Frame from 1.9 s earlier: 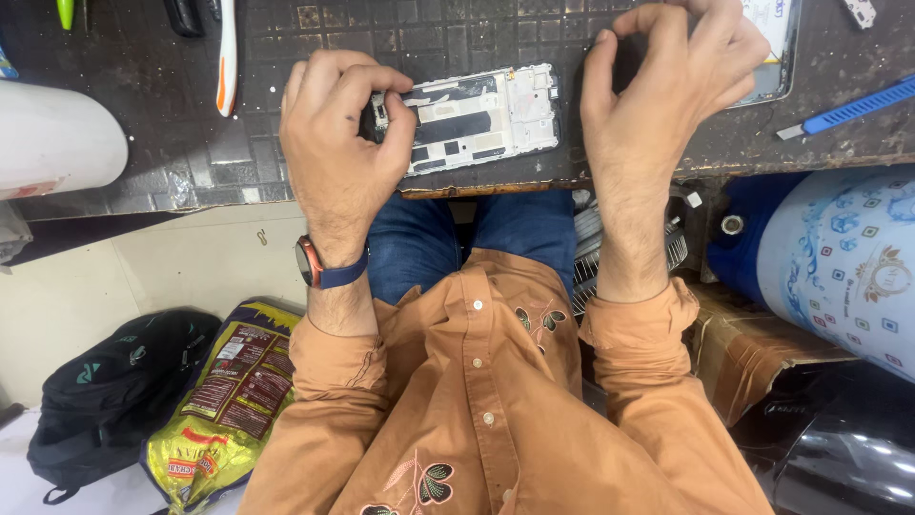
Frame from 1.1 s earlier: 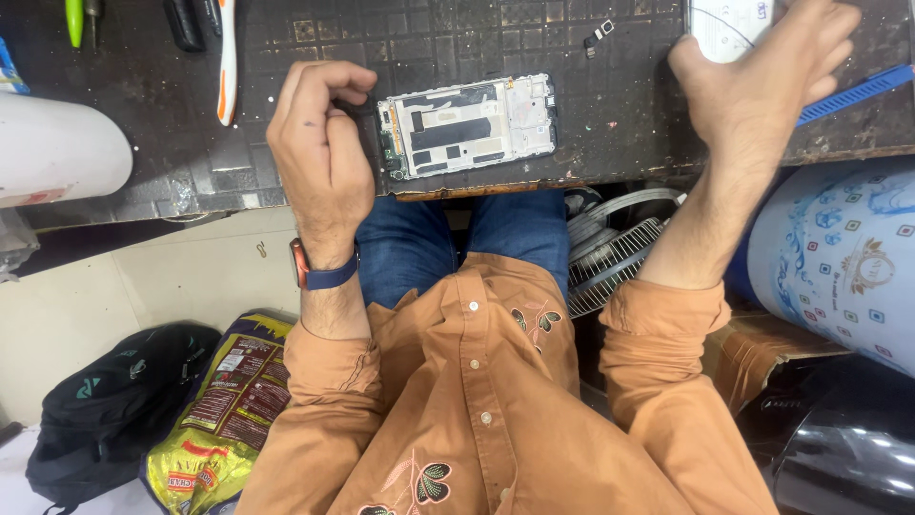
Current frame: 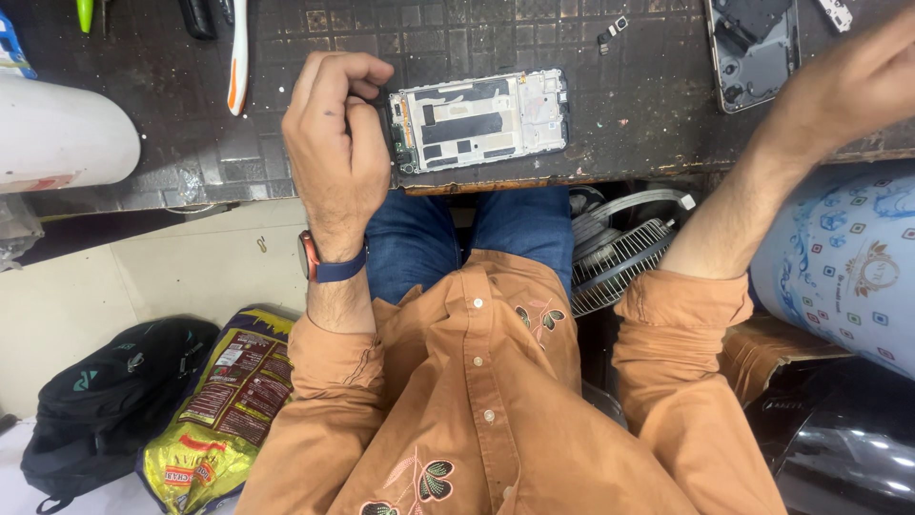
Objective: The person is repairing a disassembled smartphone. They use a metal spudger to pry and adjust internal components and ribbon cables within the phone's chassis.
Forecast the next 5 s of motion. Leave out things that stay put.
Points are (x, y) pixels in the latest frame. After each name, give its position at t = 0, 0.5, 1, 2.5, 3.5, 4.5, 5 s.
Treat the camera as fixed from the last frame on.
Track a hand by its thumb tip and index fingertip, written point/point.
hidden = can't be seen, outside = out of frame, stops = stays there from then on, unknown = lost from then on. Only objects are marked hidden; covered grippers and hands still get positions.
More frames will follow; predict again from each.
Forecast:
white phone battery: (741, 44) (683, 81) (650, 99) (644, 27) stops
black and silver speaker module: (835, 11) (835, 11) (835, 11) (835, 11) hidden (393, 123) (394, 123)
left hand: (352, 101)/(380, 73) (354, 98)/(381, 71) (364, 97)/(385, 71) (344, 96)/(368, 70) (335, 93)/(363, 70) (329, 107)/(356, 71) (357, 97)/(360, 75)
right hand: outside/(870, 53) (697, 85)/(747, 70) (678, 96)/(725, 72) (632, 129)/(708, 86) (812, 34)/(823, 8) (391, 88)/(398, 74) (419, 81)/(418, 76)

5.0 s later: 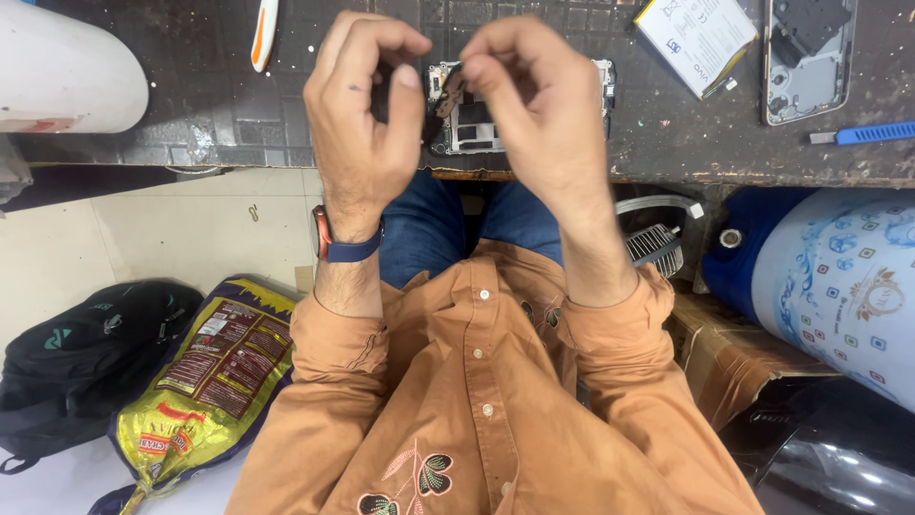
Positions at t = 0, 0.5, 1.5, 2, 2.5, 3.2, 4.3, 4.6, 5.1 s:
black and silver speaker module: (443, 103) (538, 137) (554, 116) (564, 103) (468, 70) (475, 81) (430, 60) (426, 66) (414, 59)
left hand: (407, 71)/(413, 49) (443, 142)/(416, 110) (425, 125)/(423, 121) (401, 39)/(404, 39) (433, 73)/(422, 61) (458, 123)/(438, 100) (422, 65)/(412, 60) (424, 68)/(413, 59) (406, 58)/(406, 37)
right hand: (473, 61)/(471, 56) (618, 124)/(604, 106) (726, 484)/(818, 507) (639, 63)/(637, 64) (501, 27)/(494, 3) (497, 35)/(489, 24) (476, 32)/(462, 16) (467, 38)/(457, 20) (463, 38)/(450, 16)

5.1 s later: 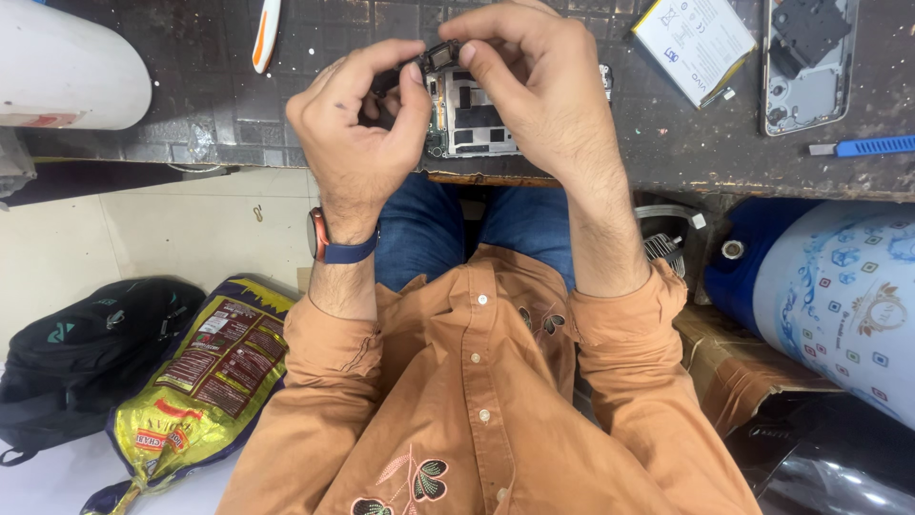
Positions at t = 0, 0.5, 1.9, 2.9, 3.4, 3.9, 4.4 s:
black and silver speaker module: (419, 66) (421, 67) (438, 79) (446, 93) (435, 115) stops
left hand: (411, 64)/(412, 44) (413, 65)/(418, 39) (428, 84)/(422, 69) (362, 50)/(384, 21) (334, 47)/(366, 23) (337, 50)/(370, 30) (353, 45)/(383, 43)
right hand: (466, 47)/(455, 25) (467, 50)/(453, 25) (457, 75)/(454, 55) (457, 66)/(454, 34) (434, 84)/(427, 59) (431, 83)/(436, 62) (431, 83)/(453, 63)

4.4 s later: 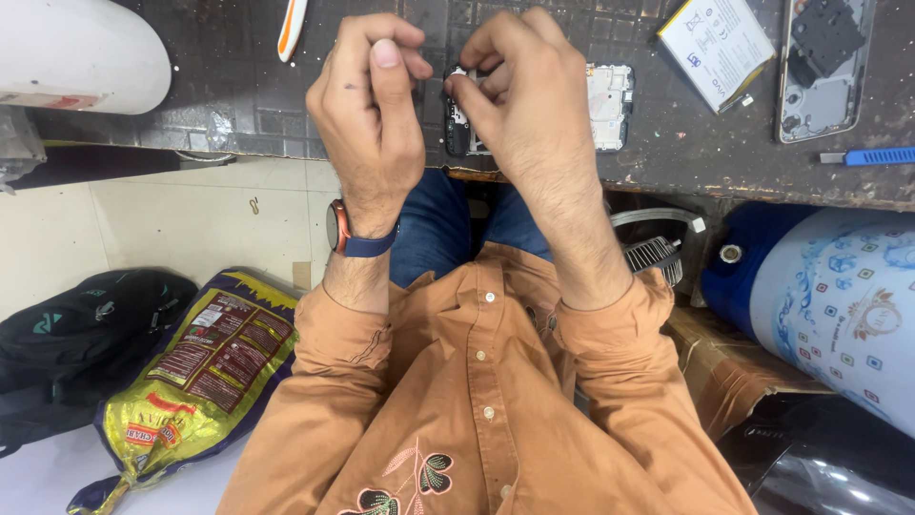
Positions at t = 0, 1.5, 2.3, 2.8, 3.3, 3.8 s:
white smartphone chassis: (538, 110) (569, 77) (615, 184) (613, 201) (620, 181) (630, 180)
black and silver speaker module: (457, 114) (520, 42) (640, 198) (642, 247) (645, 264) hidden
left hand: (383, 39)/(410, 38) (529, 74)/(525, 39) (636, 219)/(644, 175) (637, 271)/(654, 223) (631, 245)/(672, 232) (631, 256)/(619, 237)
right hand: (453, 80)/(477, 61) (563, 84)/(610, 27) (700, 196)/(689, 162) (710, 251)/(689, 204) (703, 269)/(705, 235) (710, 266)/(727, 223)

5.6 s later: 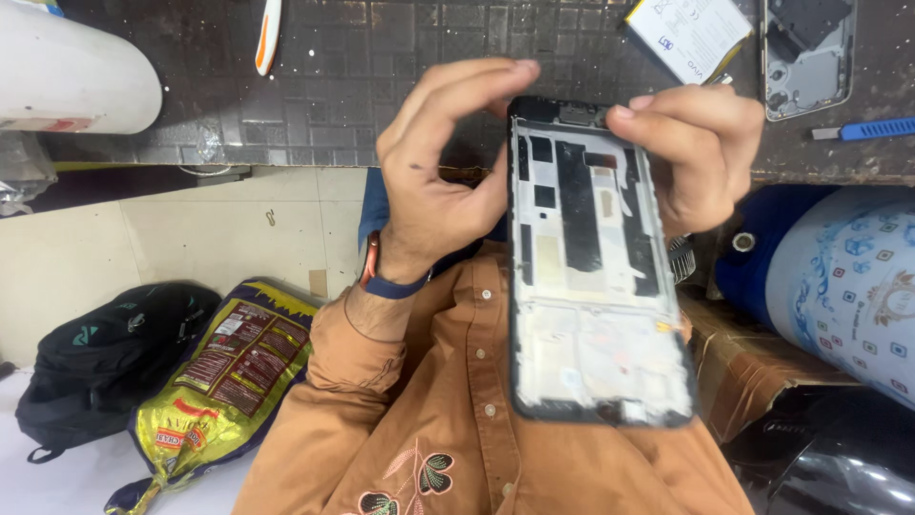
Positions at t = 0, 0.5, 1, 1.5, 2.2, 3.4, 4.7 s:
white smartphone chassis: (589, 250) (575, 211) (554, 166) (521, 104) (484, 26) (489, 36) (490, 44)
black and silver speaker module: (572, 114) (560, 100) (540, 87) (527, 98) (512, 111) (521, 123) hidden
left hand: (530, 128)/(521, 77) (521, 111)/(540, 87) (524, 93)/(520, 76) (482, 103)/(506, 24) (470, 54)/outside (475, 59)/(480, 17) (464, 67)/outside
right hand: (576, 165)/(625, 111) (545, 108)/(587, 95) (544, 93)/(571, 80) (548, 104)/(584, 82) (505, 128)/(536, 89) (525, 135)/(545, 99) outside

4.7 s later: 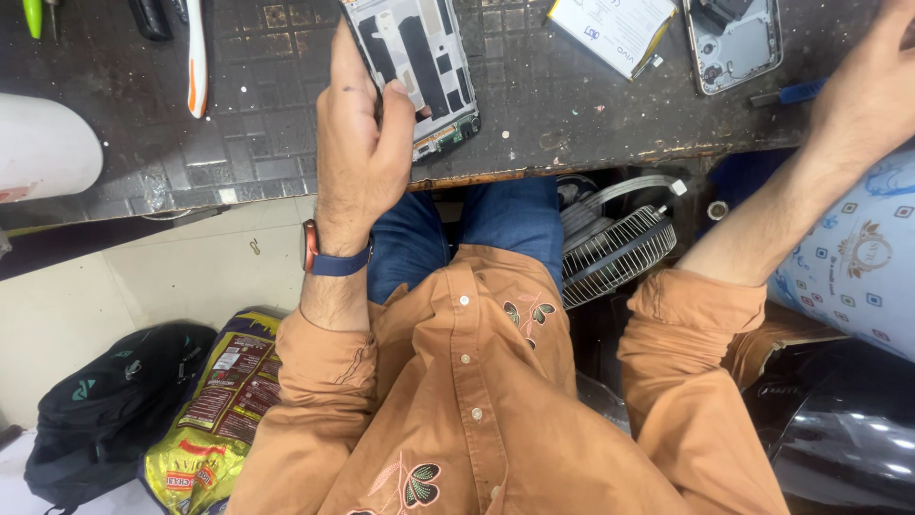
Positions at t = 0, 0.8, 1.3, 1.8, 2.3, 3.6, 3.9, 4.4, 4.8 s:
white smartphone chassis: (410, 60) (429, 50) (422, 48) (419, 40) (437, 51) (433, 62) stops
white phone battery: (612, 20) hidden hidden outside stops
thin black antenna cable: hidden hidden (669, 47) (669, 47) (672, 32) (618, 53) (606, 53) (478, 99) (472, 100)
left hand: (390, 86)/(359, 8) (398, 85)/outside (393, 80)/outside (387, 70)/outside (401, 61)/outside (414, 108)/(439, 88) (479, 154)/(485, 149) (434, 183)/(438, 183) (439, 189)/(443, 184)

